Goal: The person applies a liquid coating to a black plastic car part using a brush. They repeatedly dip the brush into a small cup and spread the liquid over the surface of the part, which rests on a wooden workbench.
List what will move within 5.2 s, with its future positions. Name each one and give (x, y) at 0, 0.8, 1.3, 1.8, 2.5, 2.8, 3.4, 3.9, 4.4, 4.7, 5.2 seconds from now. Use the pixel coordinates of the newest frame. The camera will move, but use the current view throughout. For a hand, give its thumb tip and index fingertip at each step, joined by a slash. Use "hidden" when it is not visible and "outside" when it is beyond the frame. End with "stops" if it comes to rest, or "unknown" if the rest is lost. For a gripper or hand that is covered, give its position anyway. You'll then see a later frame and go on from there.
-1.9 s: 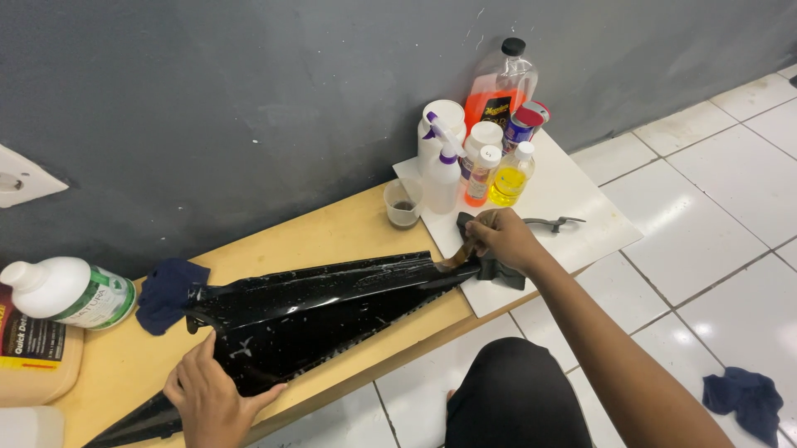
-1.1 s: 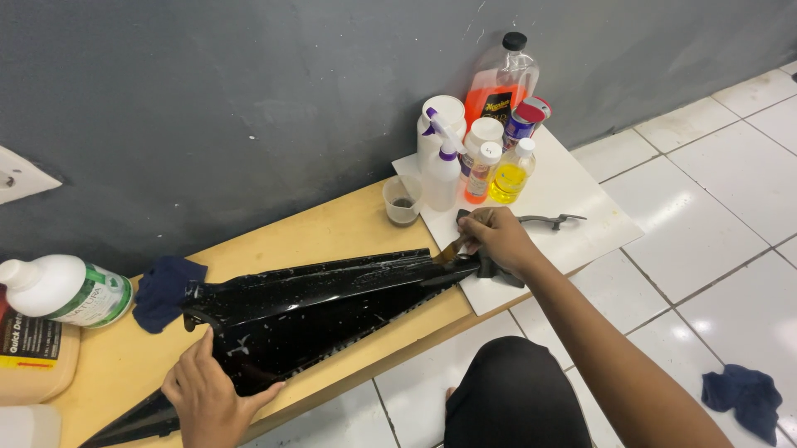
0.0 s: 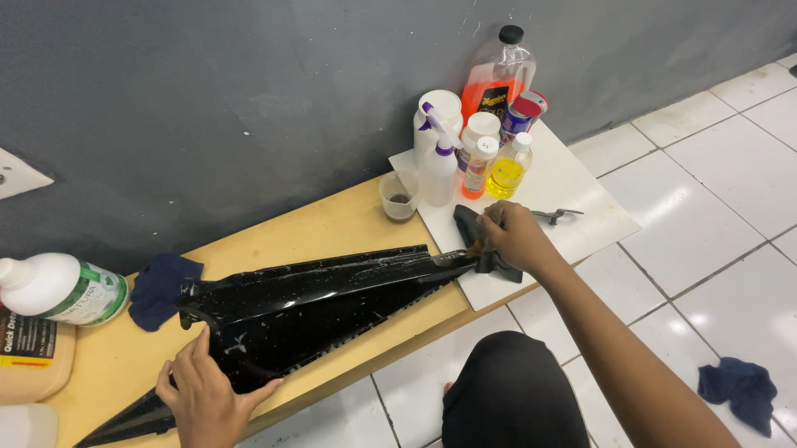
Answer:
wooden-handled paintbrush: (483, 239) (485, 257) (478, 260) (456, 264) (468, 277) (474, 277) (457, 289) (448, 268) (450, 266) (448, 259) (421, 264)
glossy black plastic body panel: (291, 320) (291, 321) (295, 319) (299, 316) (299, 313) (300, 312) (303, 310) (303, 308) (303, 310) stops
right hand: (482, 216)/(484, 226) (482, 240)/(479, 255) (474, 255)/(472, 262) (456, 250)/(456, 259) (466, 275)/(461, 279) (477, 273)/(471, 279) (452, 291)/(448, 291) (442, 256)/(447, 268) (443, 253)/(447, 264) (443, 246)/(446, 251) (417, 253)/(419, 261)

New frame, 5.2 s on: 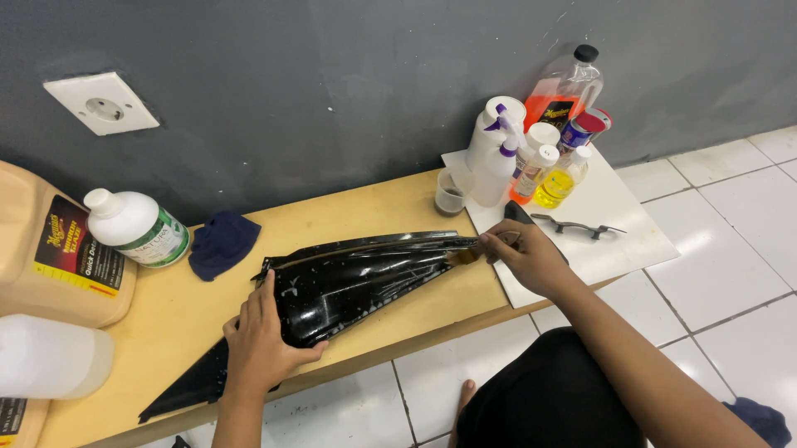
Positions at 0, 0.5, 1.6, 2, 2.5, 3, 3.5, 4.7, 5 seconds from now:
wooden-handled paintbrush: (483, 248) (480, 248) (460, 233) (434, 238) (462, 218) (496, 175) (483, 174) (357, 261) (330, 292)
small clear plastic cup: (452, 193) (452, 193) (452, 193) (452, 193) (452, 193) (452, 190) (450, 191) (346, 261) (330, 296)
left hand: (328, 346)/(268, 272) (329, 345)/(269, 273) (330, 343)/(263, 269) (330, 342)/(263, 268) (360, 323)/(286, 246) (455, 214)/(423, 168) (472, 199)/(451, 173) (360, 287)/(331, 227) (339, 318)/(300, 261)
right hand: (482, 237)/(480, 246) (462, 250)/(461, 253) (448, 230)/(449, 242) (429, 226)/(430, 237) (461, 200)/(462, 212) (505, 158)/(492, 169) (487, 167)/(480, 169) (342, 272)/(334, 266) (316, 301)/(320, 301)

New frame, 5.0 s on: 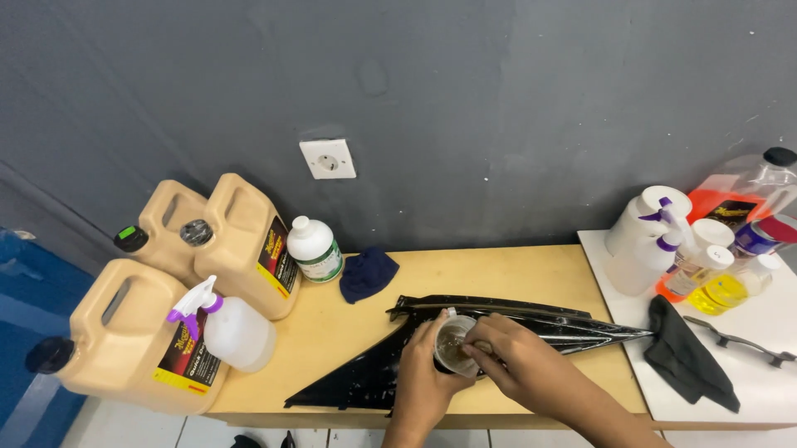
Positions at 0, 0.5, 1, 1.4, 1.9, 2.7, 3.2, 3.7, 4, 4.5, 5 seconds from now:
wooden-handled paintbrush: (481, 347) (472, 349) (474, 358) (476, 368) (478, 361) (482, 353) (463, 354) (482, 353) (478, 353) (463, 353) (479, 352)
small clear plastic cup: (457, 346) (457, 354) (460, 360) (468, 368) (466, 366) (465, 368) (457, 362) (465, 367) (459, 363) stops
left hand: (476, 373)/(448, 310) (470, 385)/(440, 314) (477, 391)/(446, 318) (484, 394)/(459, 320) (485, 391)/(457, 321) (480, 393)/(452, 318) (474, 392)/(447, 322) (481, 392)/(450, 321) (473, 394)/(446, 319) (471, 391)/(443, 320) (471, 384)/(441, 316)
right hand: (468, 352)/(469, 352) (474, 349)/(468, 351) (474, 366)/(474, 365) (468, 372)/(467, 377) (473, 369)/(475, 369) (485, 343)/(482, 349) (487, 375)/(469, 380) (486, 343)/(483, 351) (481, 349)/(475, 352) (487, 372)/(465, 375) (483, 341)/(477, 347)

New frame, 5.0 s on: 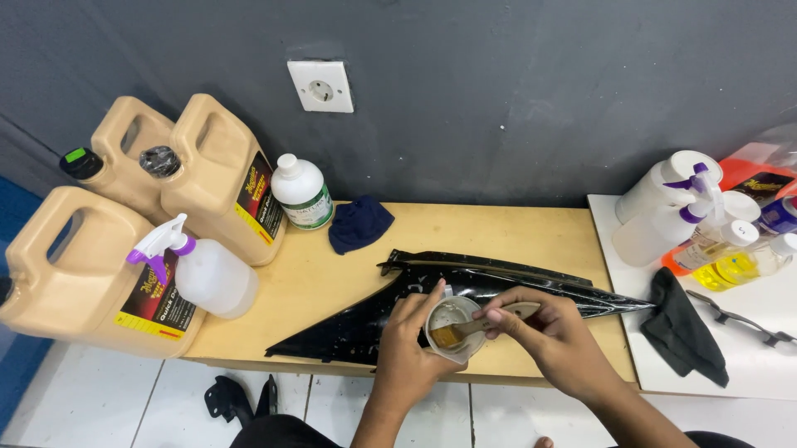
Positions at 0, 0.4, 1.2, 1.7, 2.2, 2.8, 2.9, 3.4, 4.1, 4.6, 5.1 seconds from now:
wooden-handled paintbrush: (483, 322) (474, 321) (476, 330) (425, 292) (302, 273) (288, 267) (288, 267) (351, 244) (484, 303) (522, 303) (502, 308)
small clear plastic cup: (455, 329) (454, 328) (452, 323) (405, 298) (298, 276) (282, 273) (280, 274) (286, 277) stops
left hand: (468, 352)/(442, 279) (469, 360)/(445, 281) (465, 355)/(438, 278) (415, 331)/(390, 269) (312, 295)/(281, 275) (296, 289)/(249, 258) (295, 297)/(245, 256) (278, 319)/(268, 259) (406, 364)/(380, 293) (402, 364)/(377, 300) (397, 360)/(376, 301)
right hand: (489, 311)/(481, 315) (493, 338)/(476, 336) (486, 344)/(478, 336) (436, 292)/(430, 294) (306, 270)/(302, 267) (291, 262)/(288, 262) (292, 262)/(288, 262) (365, 226)/(359, 231) (488, 298)/(485, 294) (523, 303)/(513, 298) (509, 308)/(499, 305)

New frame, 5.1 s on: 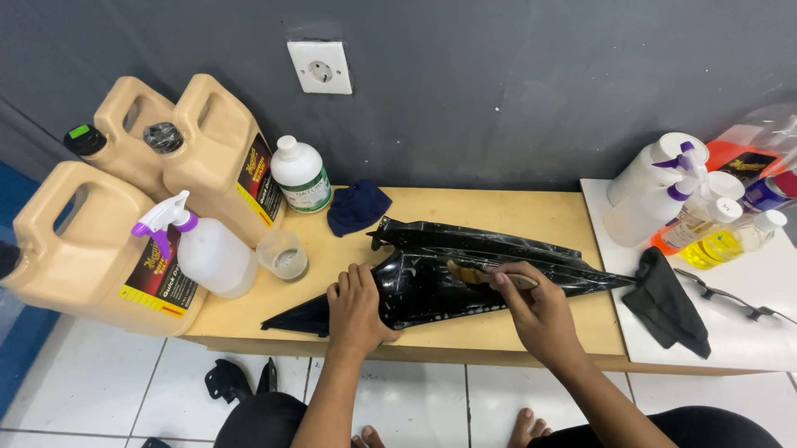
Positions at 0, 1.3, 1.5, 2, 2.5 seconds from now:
wooden-handled paintbrush: (492, 276) (514, 262) (517, 268) (496, 281) (546, 263)
right hand: (498, 276)/(489, 273) (522, 263)/(515, 262) (517, 273)/(509, 267) (498, 284)/(492, 278) (546, 261)/(541, 258)

